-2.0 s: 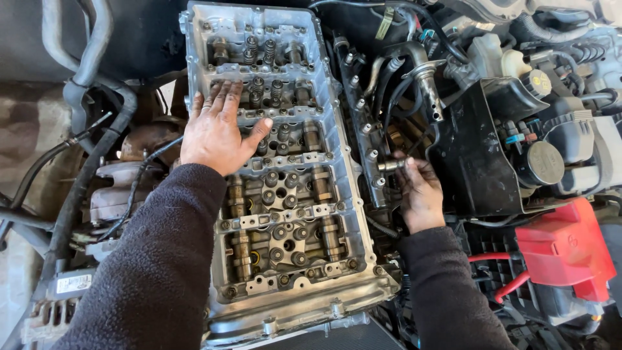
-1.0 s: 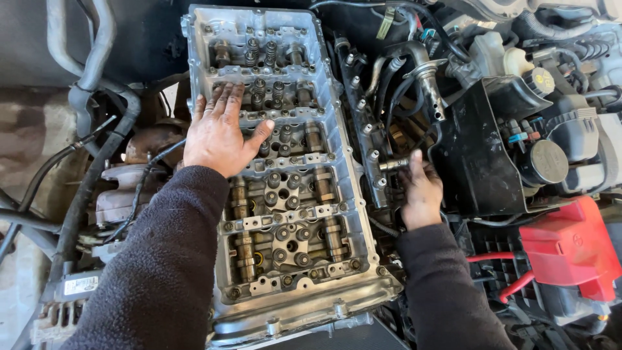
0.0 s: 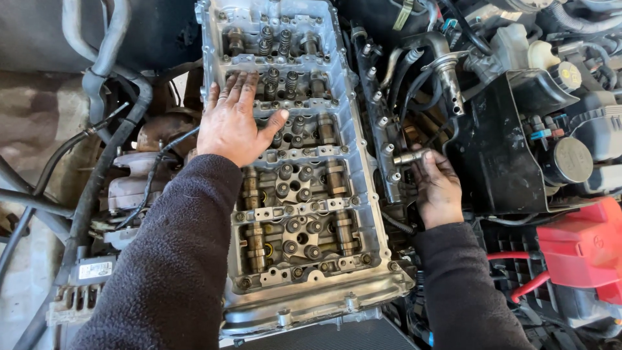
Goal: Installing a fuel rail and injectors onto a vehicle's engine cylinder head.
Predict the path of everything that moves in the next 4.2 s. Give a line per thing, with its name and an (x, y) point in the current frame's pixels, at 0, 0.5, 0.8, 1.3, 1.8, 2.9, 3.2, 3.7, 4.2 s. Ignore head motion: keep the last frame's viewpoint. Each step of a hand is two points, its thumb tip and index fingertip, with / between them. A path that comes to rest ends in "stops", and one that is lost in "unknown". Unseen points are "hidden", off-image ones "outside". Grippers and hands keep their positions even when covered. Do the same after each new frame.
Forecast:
chrome socket wrench: (410, 157) (407, 159) (407, 158) (402, 154) (405, 147) (404, 142) (412, 143) (409, 140) (406, 139)
left hand: (287, 115)/(255, 75) (287, 113)/(256, 73) (288, 112)/(255, 72) (288, 104)/(259, 60) (292, 98)/(271, 49) (293, 89)/(271, 42) (295, 91)/(272, 43) (297, 88)/(273, 40) (299, 84)/(280, 37)
right hand: (428, 151)/(429, 154) (426, 153)/(428, 158) (425, 149)/(425, 153) (421, 148)/(421, 149) (425, 141)/(424, 143) (427, 135)/(425, 139) (432, 134)/(428, 136) (430, 133)/(427, 136) (427, 129)/(422, 137)

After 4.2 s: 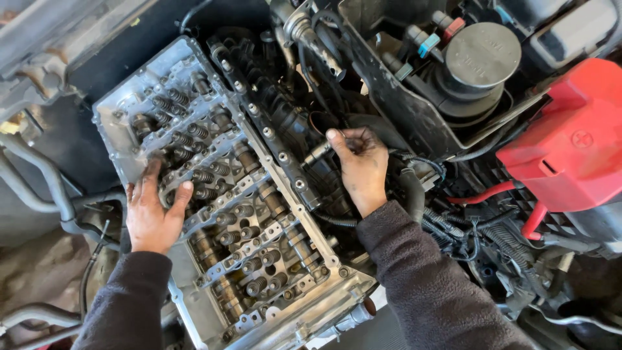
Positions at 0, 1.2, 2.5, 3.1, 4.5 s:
chrome socket wrench: (319, 152) (288, 73) (270, 61) (269, 59) (263, 48)
left hand: (190, 186)/(158, 164) (263, 81)/(268, 69) (269, 74)/(257, 65) (266, 68)/(263, 56) (264, 62)/(257, 44)
right hand: (329, 131)/(340, 134) (301, 76)/(299, 65) (275, 56)/(283, 58) (276, 58)/(272, 57) (266, 43)/(276, 47)

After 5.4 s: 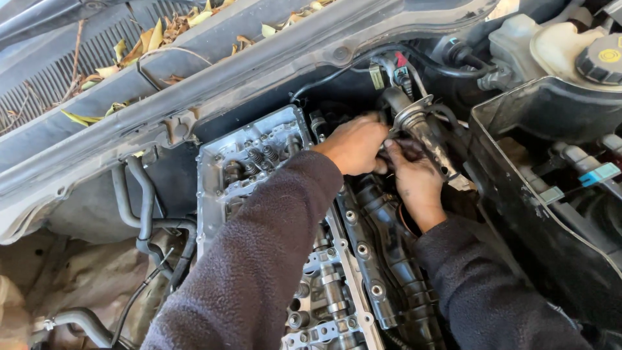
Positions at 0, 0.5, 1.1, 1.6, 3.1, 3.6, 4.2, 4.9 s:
chrome socket wrench: (385, 146) (383, 145) (386, 149) (379, 152) (375, 147) (375, 148) (369, 146) (370, 141)
left hand: (380, 163)/(377, 146) (380, 151)/(379, 143) (380, 151)/(380, 138) (376, 164)/(381, 129) (376, 157)/(378, 135) (375, 162)/(376, 134) (372, 158)/(371, 127) (370, 152)/(371, 122)
right hand: (386, 141)/(391, 144) (388, 142)/(394, 144) (389, 146)/(393, 149) (387, 147)/(391, 148) (377, 143)/(383, 140) (375, 144)/(380, 141) (374, 139)/(376, 137) (377, 146)/(382, 141)

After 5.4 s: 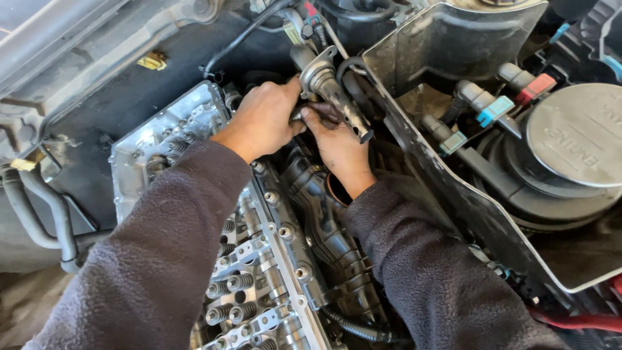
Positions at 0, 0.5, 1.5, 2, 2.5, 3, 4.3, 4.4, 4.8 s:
chrome socket wrench: (298, 115) (311, 129) (311, 139) stops
left hand: (299, 132)/(296, 98) (306, 145)/(303, 111) (310, 153)/(312, 115) (308, 153)/(306, 105) (309, 141)/(310, 102) (312, 146)/(310, 102) (311, 147)/(303, 129) (310, 146)/(300, 134) (309, 156)/(302, 136)
right hand: (306, 113)/(309, 109) (317, 134)/(319, 136) (316, 134)/(326, 135) (316, 135)/(325, 134) (315, 132)/(325, 132) stops

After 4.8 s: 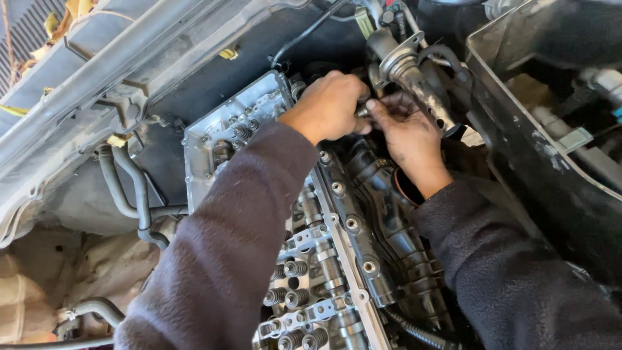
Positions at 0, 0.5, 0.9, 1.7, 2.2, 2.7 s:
chrome socket wrench: (363, 110) (377, 112) (401, 169) (430, 220) (435, 227) (436, 228)
left hand: (360, 131)/(353, 111) (354, 134)/(352, 119) (389, 204)/(382, 176) (408, 244)/(403, 220) (417, 245)/(412, 220) (425, 242)/(419, 227)
right hand: (371, 105)/(377, 107) (388, 101)/(393, 105) (414, 159)/(411, 149) (434, 226)/(442, 212) (445, 212)/(461, 240) (453, 220)/(453, 215)

